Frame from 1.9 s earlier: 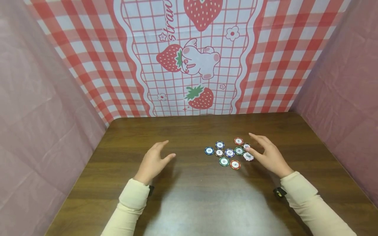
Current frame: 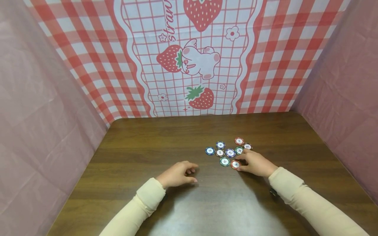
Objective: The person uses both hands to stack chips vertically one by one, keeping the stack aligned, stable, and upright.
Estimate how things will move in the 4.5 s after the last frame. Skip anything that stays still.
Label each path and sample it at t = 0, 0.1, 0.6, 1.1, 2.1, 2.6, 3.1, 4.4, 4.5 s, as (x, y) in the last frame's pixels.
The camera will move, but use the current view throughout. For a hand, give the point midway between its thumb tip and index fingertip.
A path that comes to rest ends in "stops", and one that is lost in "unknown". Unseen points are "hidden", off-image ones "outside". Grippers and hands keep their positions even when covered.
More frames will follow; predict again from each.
red poker chip: (236, 165) (236, 165) (235, 165) (231, 164) (214, 173) (210, 176) (207, 176) stops
left hand: (201, 173) (201, 174) (203, 175) (204, 176) (206, 176) stops
right hand: (239, 164) (239, 165) (239, 165) (235, 165) (218, 173) (213, 176) (211, 177) (213, 172) (215, 169)

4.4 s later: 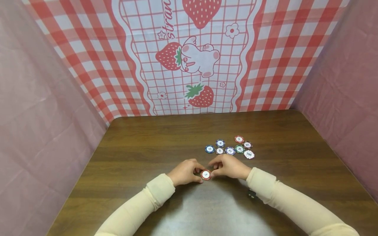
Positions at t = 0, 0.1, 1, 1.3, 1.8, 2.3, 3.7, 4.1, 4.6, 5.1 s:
green poker chip: (224, 159) (224, 159) (224, 159) (224, 159) (224, 159) (224, 160) (222, 155) (221, 153) (216, 159) (211, 168)
right hand: (213, 170) (215, 167) (229, 157) (227, 158) (228, 159) (227, 161) (226, 155) (225, 154) (221, 159) (215, 168)

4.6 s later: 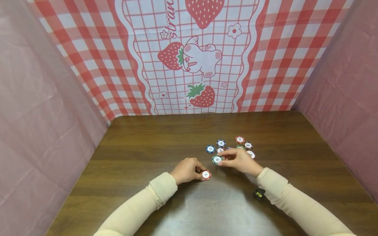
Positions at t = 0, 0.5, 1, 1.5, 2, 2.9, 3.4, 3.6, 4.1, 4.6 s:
green poker chip: (217, 159) (211, 168) (209, 173) (208, 175) (207, 175) stops
right hand: (221, 159) (216, 168) (213, 173) (212, 175) (211, 175) (210, 174) (211, 172) (214, 167) (229, 154) (248, 147)

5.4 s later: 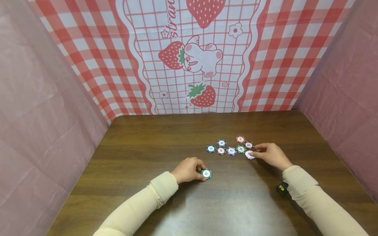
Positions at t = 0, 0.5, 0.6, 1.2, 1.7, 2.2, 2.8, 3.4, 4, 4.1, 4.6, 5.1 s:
white and pink 500 poker chip: (250, 155) (250, 155) (250, 155) (250, 155) (251, 152) (249, 145) (243, 145) (230, 151) (222, 157) (221, 158) (215, 163) (211, 169)
right hand: (255, 150) (253, 156) (253, 156) (253, 156) (254, 153) (253, 146) (246, 146) (234, 152) (226, 157) (225, 158) (219, 163) (214, 169)

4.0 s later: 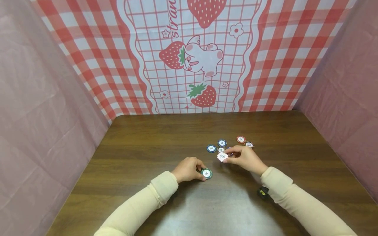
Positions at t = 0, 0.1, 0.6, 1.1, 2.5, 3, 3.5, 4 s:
white and pink 500 poker chip: (223, 157) (221, 157) (215, 163) (211, 169) (207, 173) stops
right hand: (227, 157) (225, 158) (219, 163) (215, 169) (211, 174) (211, 174) (211, 168) (221, 155)

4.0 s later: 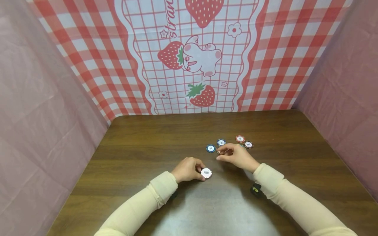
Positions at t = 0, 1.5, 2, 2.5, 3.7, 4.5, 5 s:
right hand: (220, 154) (254, 138) (252, 141) (251, 144) (251, 146) (252, 142) (249, 139)

